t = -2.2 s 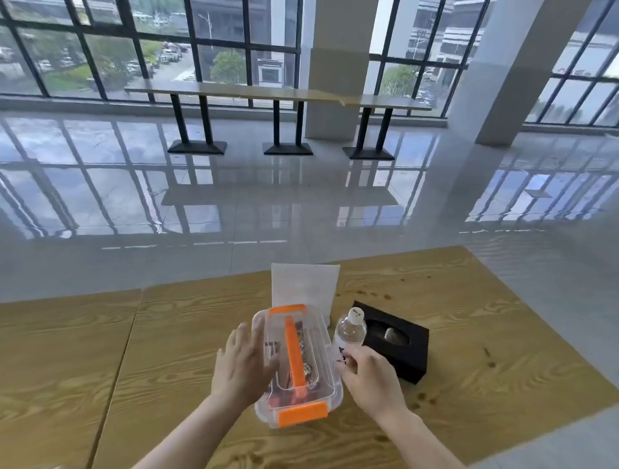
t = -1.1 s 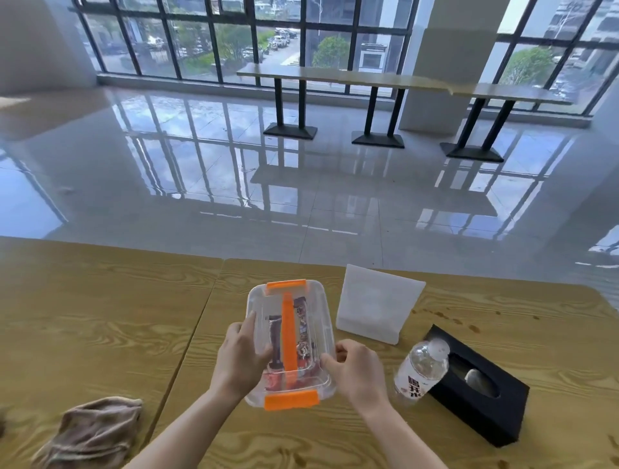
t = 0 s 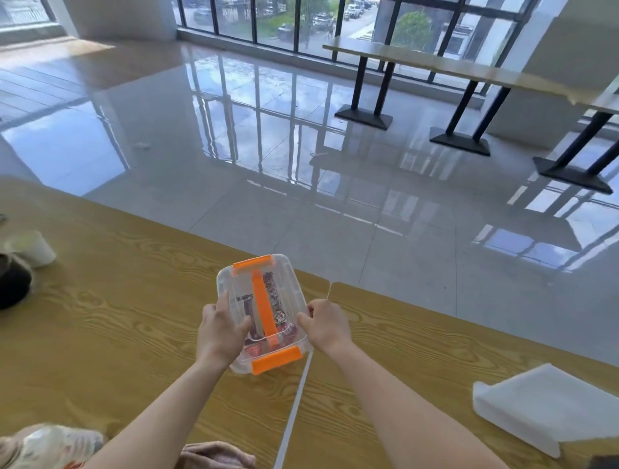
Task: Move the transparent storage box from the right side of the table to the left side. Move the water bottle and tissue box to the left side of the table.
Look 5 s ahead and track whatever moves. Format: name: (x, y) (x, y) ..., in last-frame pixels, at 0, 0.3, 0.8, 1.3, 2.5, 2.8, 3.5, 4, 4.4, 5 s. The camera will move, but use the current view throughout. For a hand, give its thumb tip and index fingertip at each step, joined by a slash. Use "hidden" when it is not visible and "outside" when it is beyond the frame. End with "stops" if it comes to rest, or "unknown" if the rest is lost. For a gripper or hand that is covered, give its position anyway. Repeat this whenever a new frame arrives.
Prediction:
clear storage box with orange handle: (263, 312) (254, 302) (253, 297) (252, 293) stops
white plastic sign stand: (546, 409) (546, 409) (546, 409) (546, 409) (546, 409) (546, 409) (546, 409) (551, 412) (538, 406) (439, 389)
left hand: (250, 312)/(226, 283) (240, 301)/(215, 266) (245, 298)/(240, 278) (245, 291)/(240, 267) (367, 367)/(361, 324) (451, 420)/(444, 368) (585, 450)/(603, 405) (585, 408)/(599, 399) (563, 383)/(574, 395) (462, 356)/(464, 362)
right hand: (302, 315)/(307, 326) (293, 299)/(297, 310) (288, 292)/(289, 299) (284, 292)/(285, 289) (412, 375)/(421, 347) (493, 447)/(500, 413) outside outside outside (589, 457)/(597, 456)

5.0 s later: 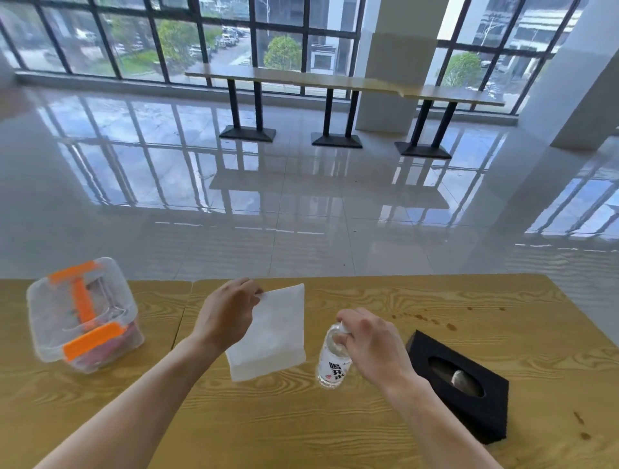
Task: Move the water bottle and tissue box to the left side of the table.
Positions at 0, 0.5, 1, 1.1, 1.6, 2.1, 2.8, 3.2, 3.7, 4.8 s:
white plastic sign stand: (269, 333) (130, 365) outside outside outside outside outside outside stops
clear water bottle with white label: (334, 359) (205, 356) (103, 391) (90, 394) (63, 387) (59, 390) (57, 387) (60, 380) stops
left hand: (253, 294)/(256, 298) (78, 335)/(91, 329) outside outside outside outside outside outside (135, 328)/(131, 298) (375, 352)/(373, 324)
right hand: (338, 330)/(344, 327) (195, 327)/(200, 319) (71, 367)/(73, 353) (56, 370)/(57, 357) (20, 366)/(15, 353) (6, 372)/(12, 352) outside/(7, 341) (40, 355)/(47, 325) (169, 332)/(181, 302) (424, 363)/(435, 342)

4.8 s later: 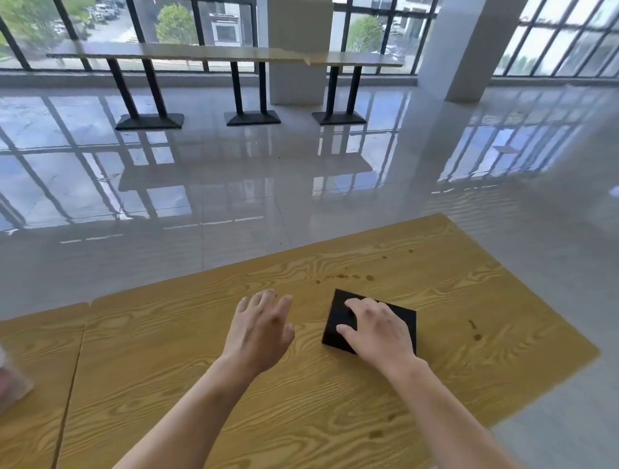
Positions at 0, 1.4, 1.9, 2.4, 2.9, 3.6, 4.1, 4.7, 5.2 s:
black tissue box: (369, 326) (374, 327) (363, 324) (275, 332) (116, 413) outside outside outside outside
left hand: (292, 323)/(288, 297) (355, 314)/(338, 288) (344, 309)/(321, 286) (246, 327)/(213, 307) (50, 435)/outside outside outside outside outside
right hand: (338, 320)/(347, 298) (393, 321)/(412, 306) (382, 317)/(395, 307) (298, 316)/(308, 299) (136, 382)/(149, 359) outside outside outside outside

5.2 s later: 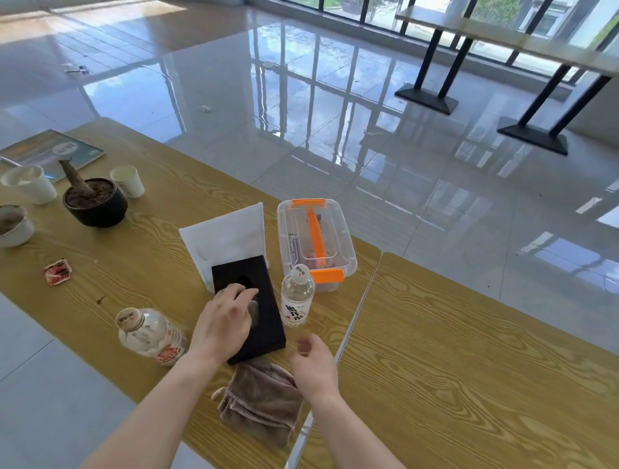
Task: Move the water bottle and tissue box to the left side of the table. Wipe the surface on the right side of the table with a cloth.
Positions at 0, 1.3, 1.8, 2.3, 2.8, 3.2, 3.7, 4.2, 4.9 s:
brown cloth: (260, 401) (304, 405) (423, 460) (413, 450) outside outside outside outside outside
left hand: (241, 311)/(252, 290) (297, 398)/(289, 373) (407, 459)/(408, 416) (382, 445)/(383, 403) outside/(454, 463) outside outside outside outside
right hand: (293, 349)/(296, 336) (329, 414)/(326, 403) (449, 462)/(449, 432) outside/(412, 429) outside outside outside outside outside

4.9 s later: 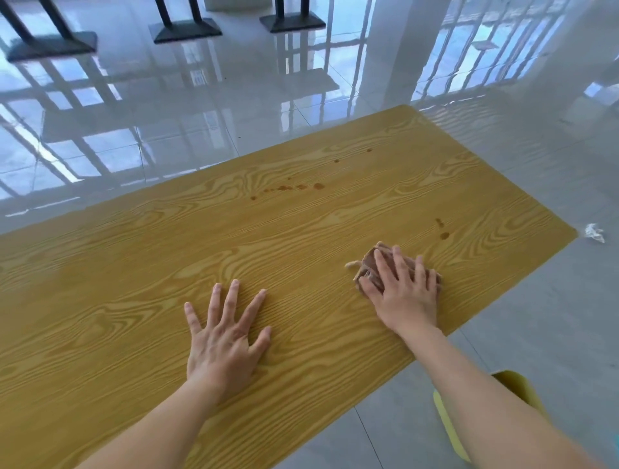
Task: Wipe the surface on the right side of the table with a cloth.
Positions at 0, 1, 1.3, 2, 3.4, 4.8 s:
brown cloth: (395, 273) (448, 239) (451, 244) (434, 216) (447, 178) (404, 174)
left hand: (269, 325)/(260, 288) (340, 256)/(333, 228) (350, 242)/(334, 220) (352, 241)/(336, 217) (369, 214)/(360, 193) (362, 215)/(350, 200)
right hand: (366, 278)/(382, 251) (421, 228)/(441, 219) (429, 255)/(438, 229) (407, 214)/(420, 199) (425, 175)/(436, 165) (394, 190)/(380, 173)

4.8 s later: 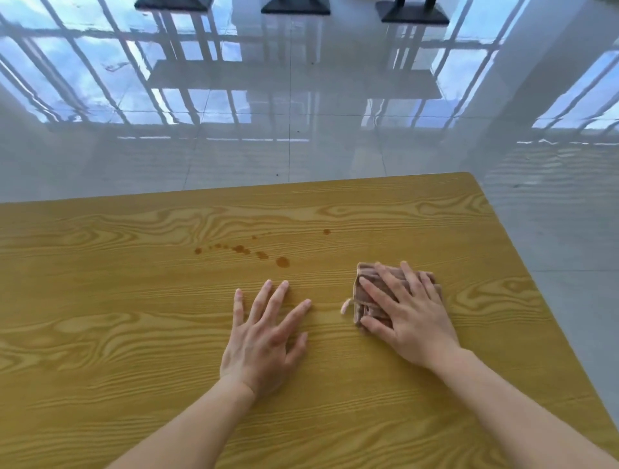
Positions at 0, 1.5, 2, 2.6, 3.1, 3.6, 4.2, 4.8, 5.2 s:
brown cloth: (395, 295) (329, 360) (318, 345) (308, 289) (312, 251) (309, 314) (314, 242) (275, 234) (260, 255)
left hand: (306, 334)/(307, 301) (208, 305)/(185, 271) (209, 304)/(186, 271) (206, 304)/(187, 272) (204, 304)/(187, 273) (204, 304)/(186, 272) (204, 304)/(186, 273) (133, 316)/(130, 283) (134, 320)/(122, 285)
right hand: (367, 316)/(366, 277) (295, 399)/(290, 346) (285, 385)/(289, 332) (275, 311)/(286, 269) (285, 266)/(291, 233) (289, 342)/(281, 302) (284, 252)/(297, 222) (240, 243)/(258, 215) (229, 270)/(241, 234)

